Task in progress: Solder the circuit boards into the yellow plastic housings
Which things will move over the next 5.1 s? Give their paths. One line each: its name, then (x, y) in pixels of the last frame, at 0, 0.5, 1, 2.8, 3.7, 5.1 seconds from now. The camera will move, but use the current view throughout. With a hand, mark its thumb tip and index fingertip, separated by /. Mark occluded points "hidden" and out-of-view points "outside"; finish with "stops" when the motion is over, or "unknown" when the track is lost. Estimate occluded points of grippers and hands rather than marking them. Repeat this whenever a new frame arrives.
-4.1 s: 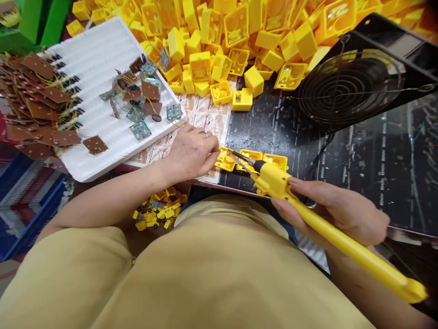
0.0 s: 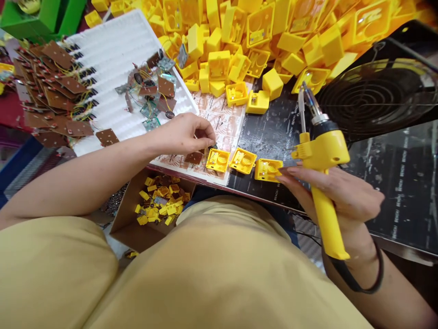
yellow soldering gun: (320, 164) (318, 187) (316, 208) (373, 179) (273, 145) (268, 139)
yellow plastic housing: (218, 161) (223, 165) (224, 169) hidden (226, 163) (220, 159)
left hand: (208, 142)/(210, 144) (231, 147)/(227, 149) (233, 150)/(228, 152) (231, 151)/(227, 155) (228, 146)/(227, 147) (234, 156)/(234, 156)

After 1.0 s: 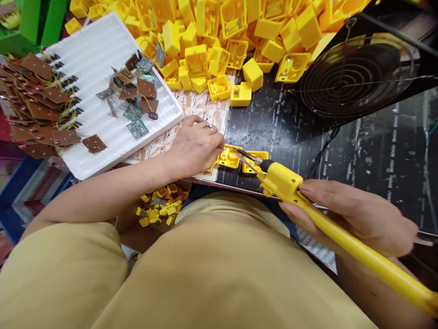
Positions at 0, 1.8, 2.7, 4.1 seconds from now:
yellow soldering gun: (298, 197) (340, 163) (254, 138) (244, 132)
yellow plastic housing: (212, 165) hidden (212, 160) (205, 157)
right hand: (284, 203)/(293, 188) (300, 194)/(317, 148) (224, 163)/(233, 147) (228, 157)/(218, 150)

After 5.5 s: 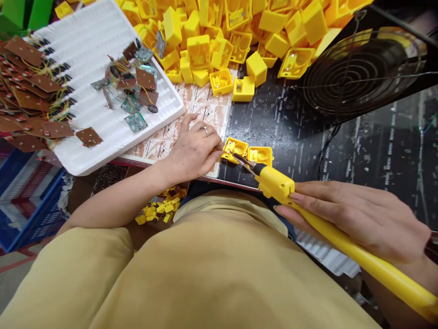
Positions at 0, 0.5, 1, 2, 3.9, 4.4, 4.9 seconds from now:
yellow soldering gun: (291, 197) (319, 180) (348, 161) (284, 144) hidden hidden (334, 186)
yellow plastic housing: (260, 157) (260, 157) (260, 157) (253, 162) (244, 158) stops
left hand: (219, 150)/(217, 153) (218, 149)/(218, 152) (223, 152)/(239, 133) (154, 67)/(153, 71) (230, 153)/(226, 157) (229, 153)/(226, 156) (223, 150)/(230, 151)

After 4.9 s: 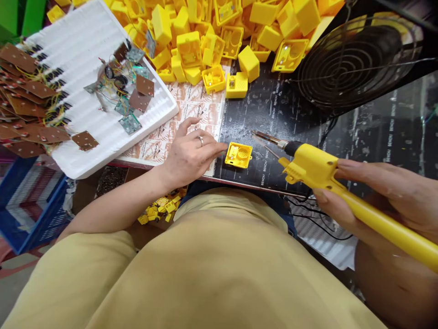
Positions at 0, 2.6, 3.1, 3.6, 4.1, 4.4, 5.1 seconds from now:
yellow soldering gun: (327, 181) hidden hidden hidden (253, 109) (285, 83) (314, 91)
yellow plastic housing: (237, 85) (237, 85) (238, 122) (246, 132) (236, 136) stops
small wired circuit board: (145, 86) (145, 86) (145, 86) (145, 86) (124, 59) (186, 66) (248, 121)
left hand: (217, 149)/(225, 150) (237, 126)/(232, 123) (251, 101)/(229, 125) (240, 131)/(247, 121) (124, 54)/(121, 62) (185, 84)/(183, 89) (231, 131)/(243, 111)

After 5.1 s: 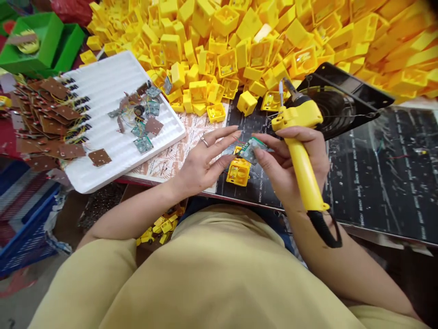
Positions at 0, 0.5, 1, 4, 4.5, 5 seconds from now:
yellow soldering gun: (296, 133) (291, 144) (290, 126) (293, 194) (344, 155) (334, 159)
yellow plastic housing: (238, 173) (238, 173) (238, 173) (238, 173) (238, 173) (241, 182)
yellow plastic housing: (240, 154) (240, 154) (240, 154) (240, 154) (240, 154) (246, 165)
small wired circuit board: (252, 149) (225, 164) (224, 169) hidden hidden hidden
left hand: (237, 155)/(245, 140) (246, 142)/(246, 146) (244, 155)/(240, 156) (227, 161)/(227, 164) (228, 161)/(226, 163) (247, 177)/(252, 156)
right hand: (253, 154)/(277, 141) (239, 173)/(260, 153) (247, 153)/(258, 142) (285, 204)/(297, 200) (299, 184)/(310, 159) unknown

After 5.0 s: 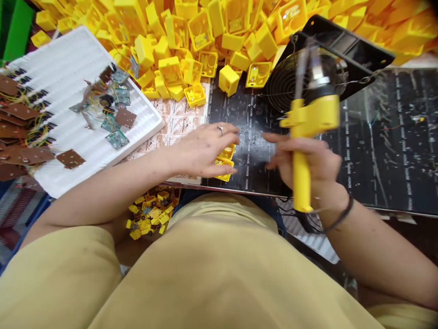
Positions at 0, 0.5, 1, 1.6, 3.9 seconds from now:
yellow soldering gun: (317, 137) (308, 142) (291, 128) (240, 114) (269, 145)
yellow plastic housing: (195, 95) (195, 95) (240, 137) (224, 141) (246, 160)
yellow plastic housing: hidden hidden (219, 102) (214, 115) (214, 115)
yellow plastic housing: hidden hidden (216, 122) (193, 123) (189, 128)
yellow plastic housing: hidden hidden (221, 136) (189, 147) (202, 160)
left hand: (230, 164)/(236, 141) (195, 159)/(190, 160) (230, 132)/(229, 110) (202, 127)/(197, 103) (123, 135)/(112, 136)

